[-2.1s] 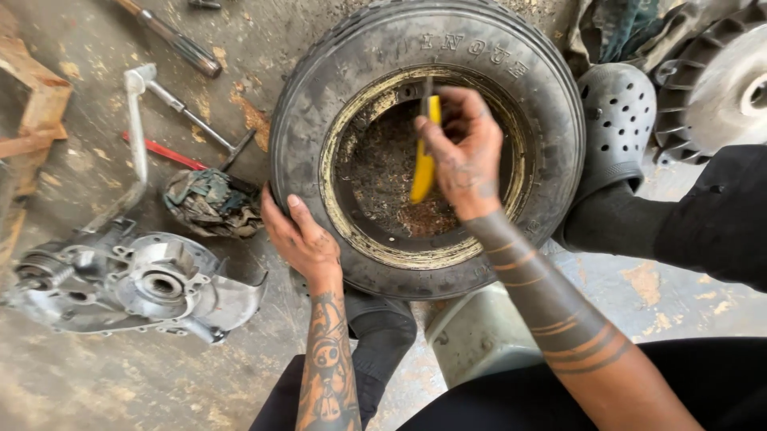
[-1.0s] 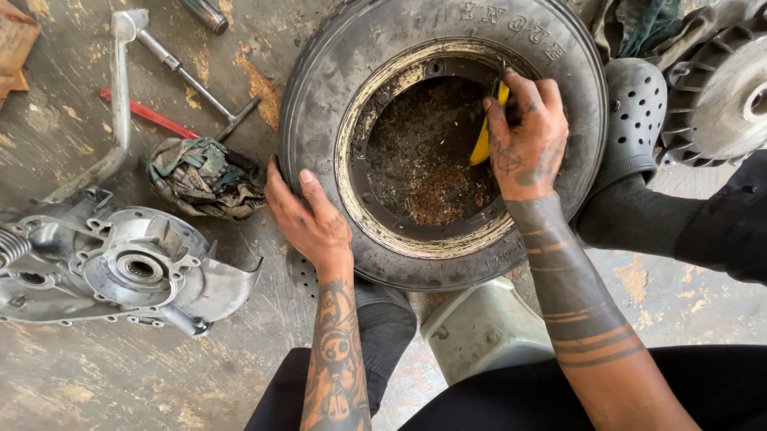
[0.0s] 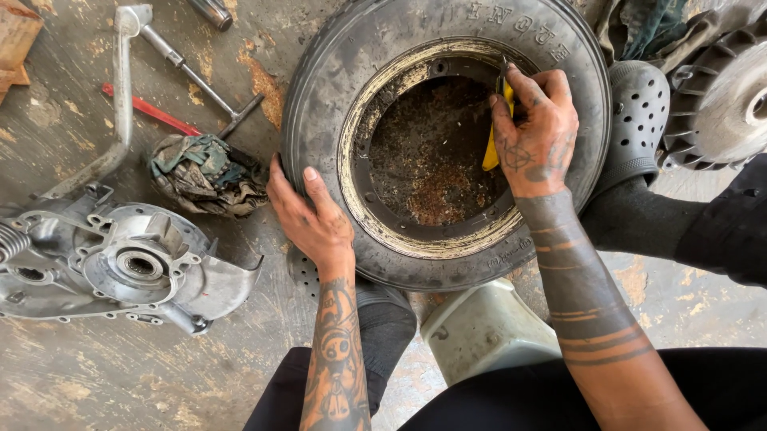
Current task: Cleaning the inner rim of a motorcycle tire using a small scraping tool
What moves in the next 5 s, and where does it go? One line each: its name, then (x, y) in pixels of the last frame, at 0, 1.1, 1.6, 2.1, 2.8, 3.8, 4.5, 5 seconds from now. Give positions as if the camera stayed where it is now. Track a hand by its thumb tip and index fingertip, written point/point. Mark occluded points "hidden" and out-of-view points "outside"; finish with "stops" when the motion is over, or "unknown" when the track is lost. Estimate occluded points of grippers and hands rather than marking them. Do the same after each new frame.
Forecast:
yellow utility knife: (500, 120) (492, 129) (457, 139) (432, 106) (436, 96) (437, 101) (449, 99) (452, 128)
right hand: (498, 97)/(509, 68) (486, 109)/(496, 84) (466, 99)/(486, 86) (431, 100)/(427, 82) (434, 94)/(443, 77) (436, 99)/(442, 84) (451, 95)/(459, 79) (472, 105)/(487, 83)

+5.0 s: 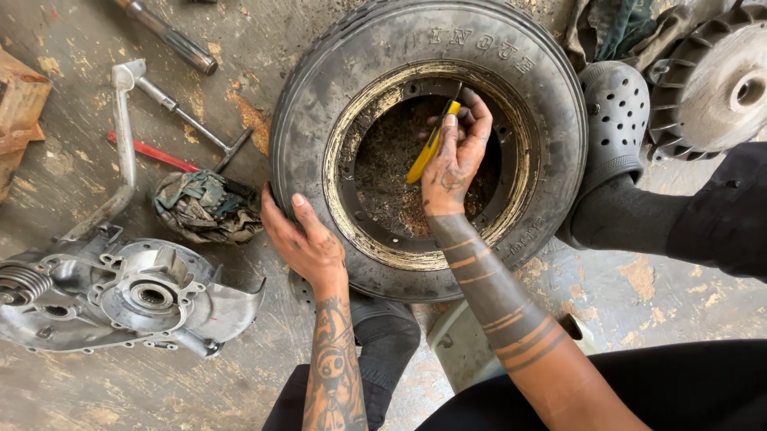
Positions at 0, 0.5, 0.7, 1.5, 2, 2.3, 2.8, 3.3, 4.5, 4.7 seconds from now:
yellow utility knife: (435, 139) (430, 123) (429, 125) (423, 125) (434, 132) (432, 132) (425, 121) (423, 111) (424, 109) (428, 125)
right hand: (453, 115)/(466, 92) (443, 105)/(466, 82) (442, 106)/(466, 83) (428, 110)/(445, 81) (459, 112)/(477, 86) (459, 110)/(476, 85) (441, 102)/(465, 80) (419, 113)/(421, 88) (421, 109)/(427, 82) (439, 103)/(451, 81)

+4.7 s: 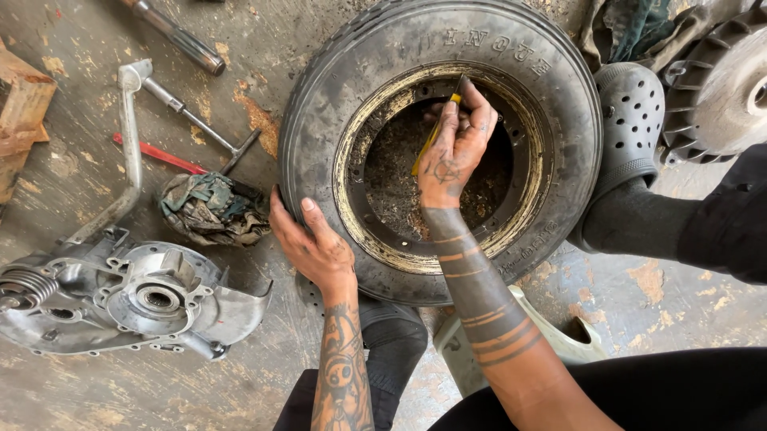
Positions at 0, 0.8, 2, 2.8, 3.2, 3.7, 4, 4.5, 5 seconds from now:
yellow utility knife: (439, 127) (436, 110) (431, 111) (416, 116) (415, 119) (400, 141) (386, 191) (382, 206) (378, 196)
right hand: (451, 105)/(463, 83) (432, 111)/(438, 89) (427, 111)/(435, 86) (409, 117)/(416, 93) (410, 108)/(403, 95) (389, 147)/(381, 141) (376, 195)/(370, 185) (380, 215)/(371, 206) (379, 204)/(363, 192)

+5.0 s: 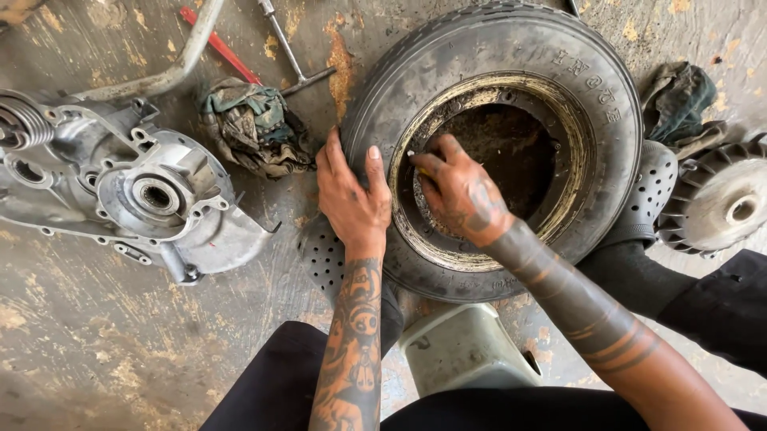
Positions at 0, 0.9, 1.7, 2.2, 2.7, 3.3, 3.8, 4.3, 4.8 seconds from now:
yellow utility knife: (427, 171) (428, 212) (421, 196) (417, 203) (417, 181) (419, 192) (420, 181) (424, 185) (425, 185)
right hand: (426, 178)/(412, 162) (418, 221)/(417, 195) (424, 206)/(413, 191) (424, 215)/(412, 197) (421, 189)/(416, 176) (421, 197)/(411, 184) (423, 188)/(419, 173) (430, 197)/(426, 184) (432, 197)/(429, 184)

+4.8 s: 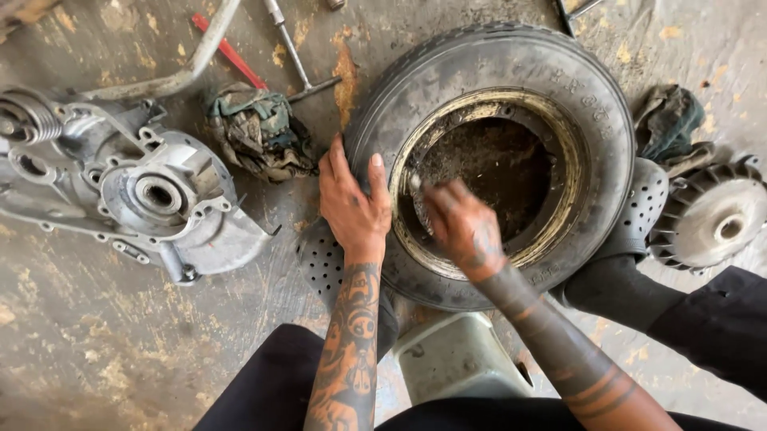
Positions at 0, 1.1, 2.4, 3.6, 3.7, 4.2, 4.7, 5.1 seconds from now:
yellow utility knife: (422, 193) (423, 193) (440, 163) (418, 178) (423, 168) (428, 149) (421, 159) (423, 157)
right hand: (428, 204)/(425, 192) (429, 203)/(422, 192) (443, 170)/(432, 150) (426, 184)/(419, 175) (430, 168)/(424, 162) (427, 158)/(430, 150) (424, 166)/(426, 158) (427, 162)/(426, 155)

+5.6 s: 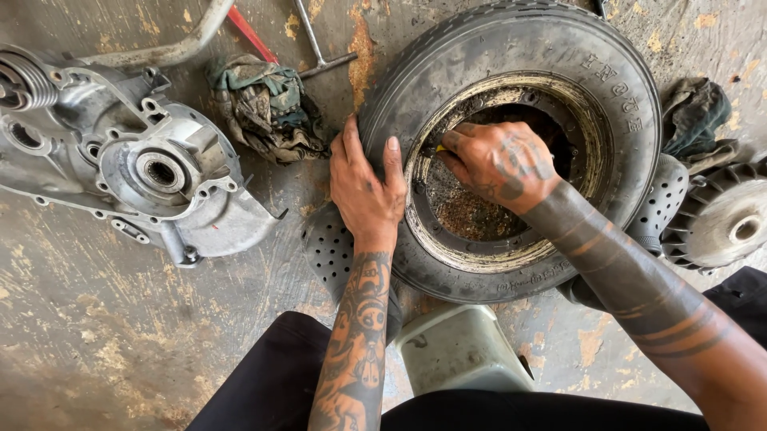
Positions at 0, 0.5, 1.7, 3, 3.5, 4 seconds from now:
right hand: (451, 153)/(447, 147) (449, 152)/(448, 145) (456, 155)/(457, 146) (458, 156)/(464, 155) (458, 156)/(462, 149) (447, 161)/(447, 157)

